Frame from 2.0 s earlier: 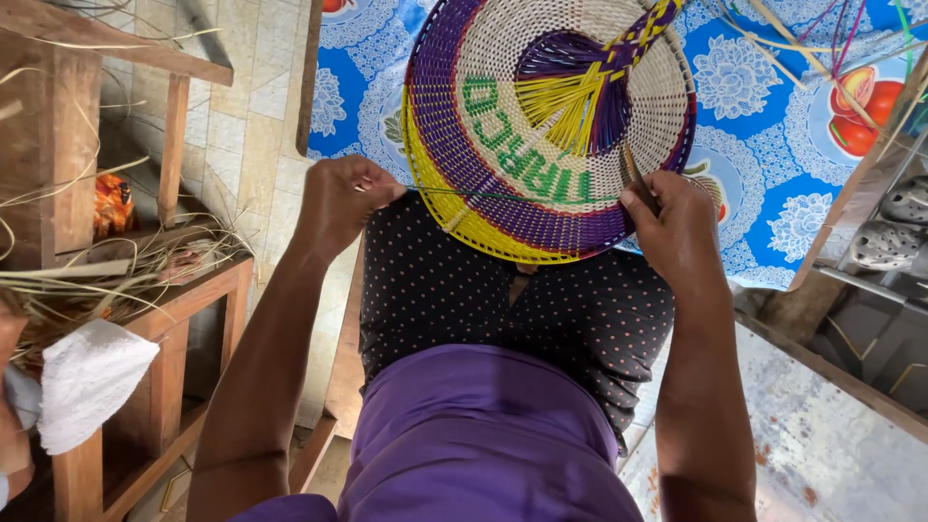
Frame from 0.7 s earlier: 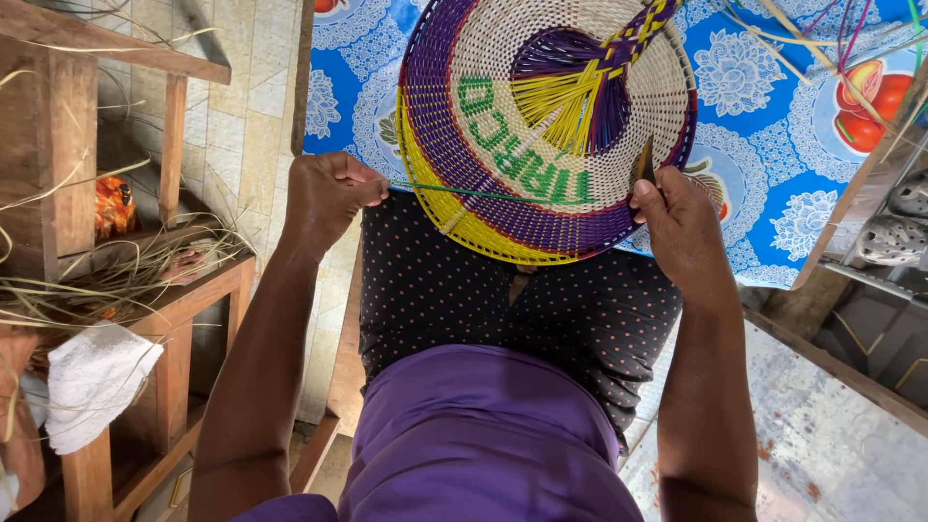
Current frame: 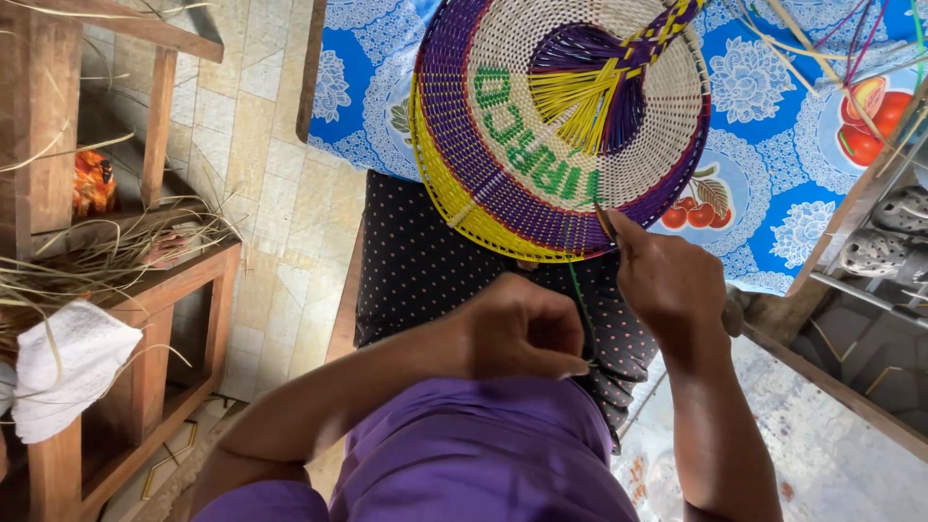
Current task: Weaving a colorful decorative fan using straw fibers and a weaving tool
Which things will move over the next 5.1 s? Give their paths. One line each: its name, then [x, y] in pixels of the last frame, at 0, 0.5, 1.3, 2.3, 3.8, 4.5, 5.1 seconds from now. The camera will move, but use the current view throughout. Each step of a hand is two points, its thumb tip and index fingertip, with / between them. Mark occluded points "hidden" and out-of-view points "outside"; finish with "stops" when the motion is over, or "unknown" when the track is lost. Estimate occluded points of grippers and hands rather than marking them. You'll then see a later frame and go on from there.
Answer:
dark curved pointed weaving tool: [609, 226] [606, 225] [670, 244] [726, 198] [705, 183] [644, 177] [649, 177]
long green straw strand: [579, 296] [591, 277] [629, 304] [704, 180] [768, 157] [742, 164] [725, 182]
left hand: [576, 370]/[575, 362] [604, 397]/[602, 393] [618, 253]/[598, 256] [568, 209]/[592, 199] [566, 204]/[580, 203] [574, 196]/[564, 202] [557, 202]/[553, 209]
right hand: [632, 234]/[614, 215] [629, 233]/[610, 214] [624, 244]/[626, 240] [682, 193]/[701, 210] [666, 195]/[689, 214] [630, 197]/[648, 194] [629, 198]/[646, 203]

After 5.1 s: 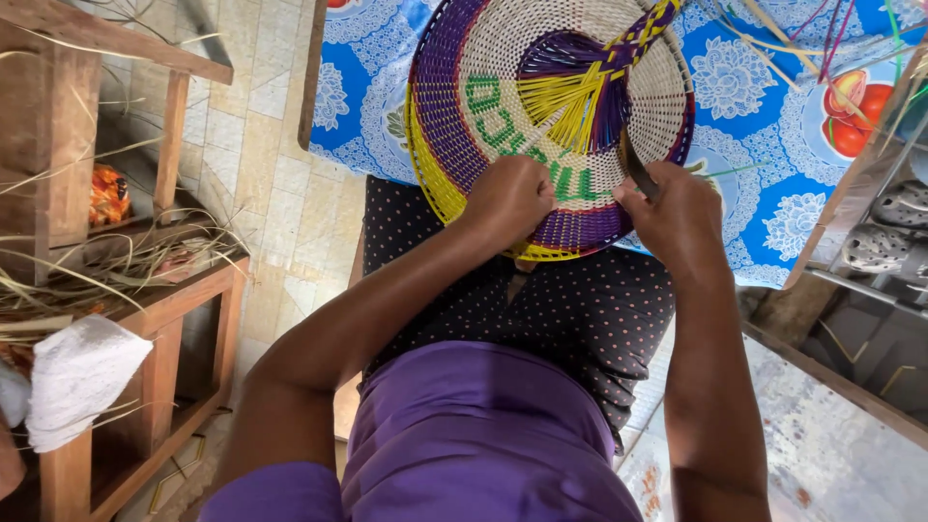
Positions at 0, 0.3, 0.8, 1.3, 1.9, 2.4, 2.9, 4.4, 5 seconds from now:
dark curved pointed weaving tool: [637, 171] [637, 173] [637, 175] [638, 173] [602, 219] [603, 217] [601, 216] [712, 218] [692, 201]
long green straw strand: [710, 173] [537, 197] [490, 183] [490, 180] [549, 236] [572, 267] [587, 260] [691, 180] [665, 289]
left hand: [549, 199]/[546, 206] [472, 205]/[466, 208] [411, 171]/[405, 175] [410, 168]/[404, 168] [524, 275]/[518, 269] [578, 326]/[574, 323] [599, 339]/[594, 342] [575, 186]/[576, 201] [577, 181]/[571, 190]
right hand: [618, 192]/[635, 196] [624, 186]/[636, 192] [627, 183]/[636, 189] [625, 182]/[637, 186] [621, 221]/[599, 202] [624, 216]/[606, 200] [620, 222]/[596, 210] [710, 164]/[700, 190] [695, 151]/[691, 169]

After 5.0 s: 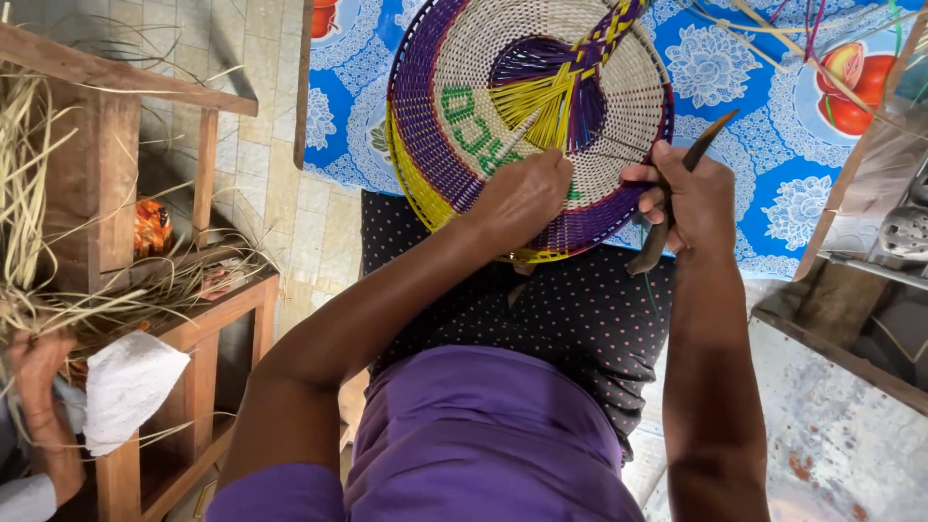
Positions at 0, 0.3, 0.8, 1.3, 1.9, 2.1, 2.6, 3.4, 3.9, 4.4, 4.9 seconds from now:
left hand: [557, 179]/[552, 189] [559, 179]/[556, 192] [512, 160]/[514, 162] [553, 173]/[548, 189] [552, 175]/[548, 173] [551, 170]/[549, 182] [562, 171]/[556, 176] [564, 165]/[562, 176] [555, 165]/[553, 177] [559, 168]/[560, 177] [489, 145]/[481, 142]
right hand: [665, 140]/[665, 159] [664, 140]/[664, 159] [659, 142]/[660, 160] [658, 142]/[659, 161] [658, 143]/[660, 162] [659, 142]/[660, 160] [658, 143]/[659, 161] [656, 144]/[657, 162] [657, 143]/[659, 163] [655, 144]/[656, 162] [637, 157]/[637, 173]

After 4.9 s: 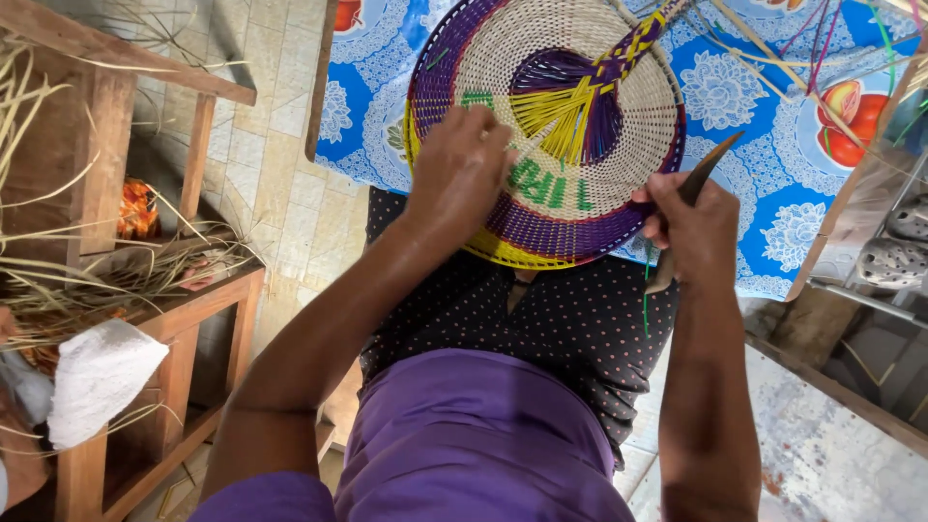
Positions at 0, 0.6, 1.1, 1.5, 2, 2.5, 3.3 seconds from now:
dark curved pointed weaving tool: [682, 200] [643, 245] [702, 188] [691, 184] [704, 172] [694, 170] [667, 174]
long green straw strand: [645, 284] [594, 259] [622, 194] [616, 192] [626, 195] [616, 196] [607, 198]
left hand: [515, 148]/[506, 144] [572, 259]/[587, 263] [544, 200]/[571, 188] [551, 204]/[572, 197] [547, 205]/[566, 200] [550, 204]/[570, 197] [555, 190]/[563, 186]
right hand: [657, 171]/[654, 186] [600, 252]/[606, 263] [656, 186]/[674, 193] [644, 186]/[663, 191] [655, 188]/[677, 187] [643, 189]/[661, 193] [622, 194]/[648, 189]

